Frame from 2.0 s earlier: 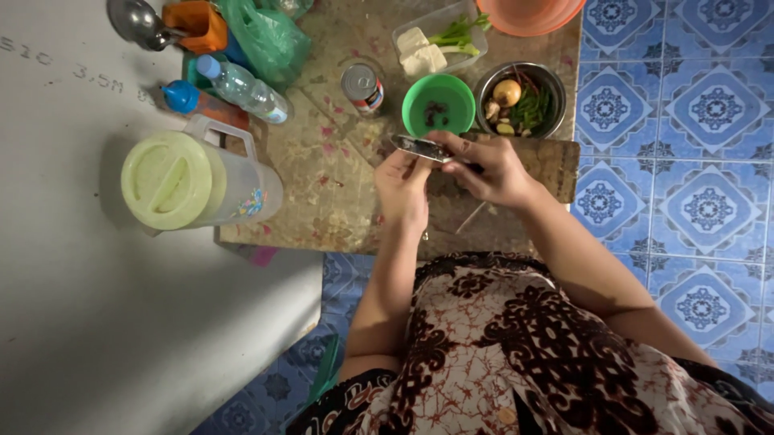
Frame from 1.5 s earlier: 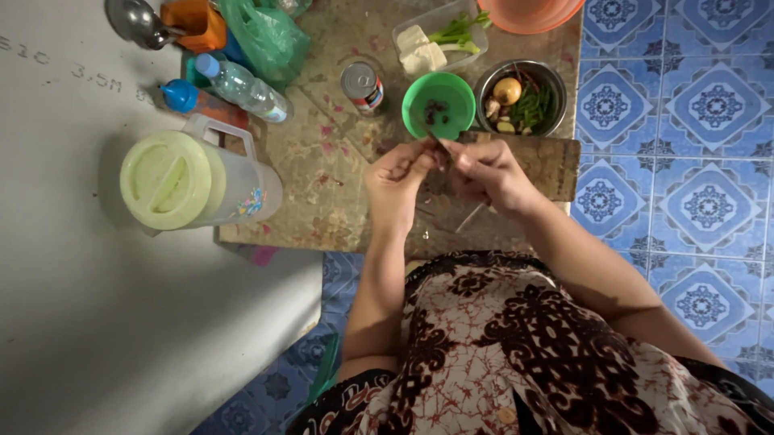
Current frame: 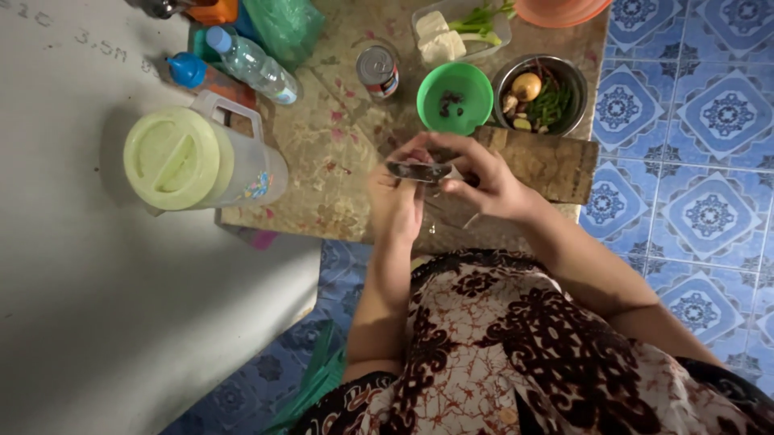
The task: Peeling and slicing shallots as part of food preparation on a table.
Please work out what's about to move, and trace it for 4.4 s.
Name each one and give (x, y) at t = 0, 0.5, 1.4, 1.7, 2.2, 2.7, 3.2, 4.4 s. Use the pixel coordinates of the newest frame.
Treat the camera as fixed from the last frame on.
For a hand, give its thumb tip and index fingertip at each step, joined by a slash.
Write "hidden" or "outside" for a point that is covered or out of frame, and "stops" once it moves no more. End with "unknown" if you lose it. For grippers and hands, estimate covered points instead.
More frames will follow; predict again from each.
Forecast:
kitchen knife with dark handle: (431, 173) (441, 167) (448, 166) (448, 156) (468, 134) (454, 140) (459, 121) (436, 144)
small purple shallot: (418, 156) (437, 152) (447, 150) (450, 149) (452, 148) (442, 151) (421, 159) (419, 160)
left hand: (420, 161)/(417, 140) (440, 159)/(447, 141) (443, 160)/(451, 143) (445, 162)/(455, 143) (452, 159)/(454, 131) (447, 162)/(440, 143) (422, 172)/(404, 140) (420, 171)/(382, 146)
right hand: (448, 186)/(441, 130) (454, 182)/(450, 145) (461, 182)/(456, 159) (462, 174)/(461, 155) (499, 146)/(480, 154) (480, 152)/(467, 157) (480, 131)/(472, 134) (455, 151)/(437, 146)

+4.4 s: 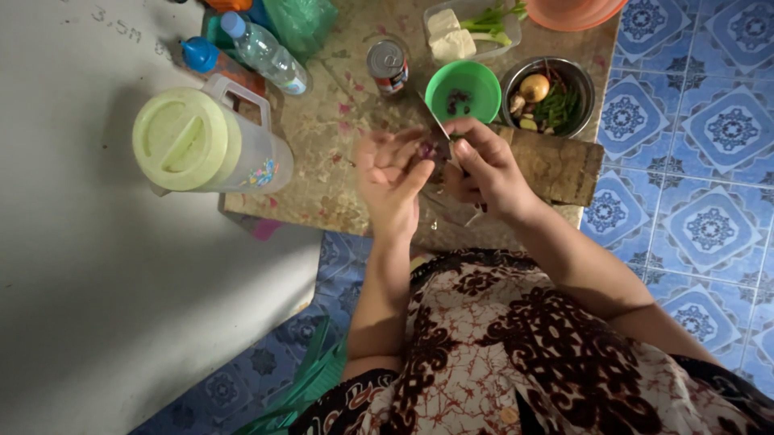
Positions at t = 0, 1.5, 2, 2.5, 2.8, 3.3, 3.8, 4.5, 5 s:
kitchen knife with dark handle: (445, 135) (440, 163) (451, 161) (452, 159) (450, 153) (447, 141) (449, 142) (454, 127) (445, 120)
small purple shallot: (427, 151) (432, 155) (434, 153) (437, 143) (435, 144) (428, 144) (433, 135) (422, 141) (417, 139)
left hand: (427, 162)/(390, 135) (431, 168)/(376, 146) (429, 161)/(379, 141) (432, 153)/(395, 134) (427, 152)/(399, 140) (424, 150)/(393, 130) (432, 145)/(407, 140) (419, 149)/(403, 120) (421, 147)/(414, 122)
right hand: (464, 143)/(445, 137) (456, 180)/(448, 142) (464, 165)/(450, 148) (469, 161)/(448, 131) (465, 162)/(445, 139) (471, 156)/(453, 151) (461, 149)/(444, 132) (477, 134)/(461, 143) (466, 128)/(455, 135)

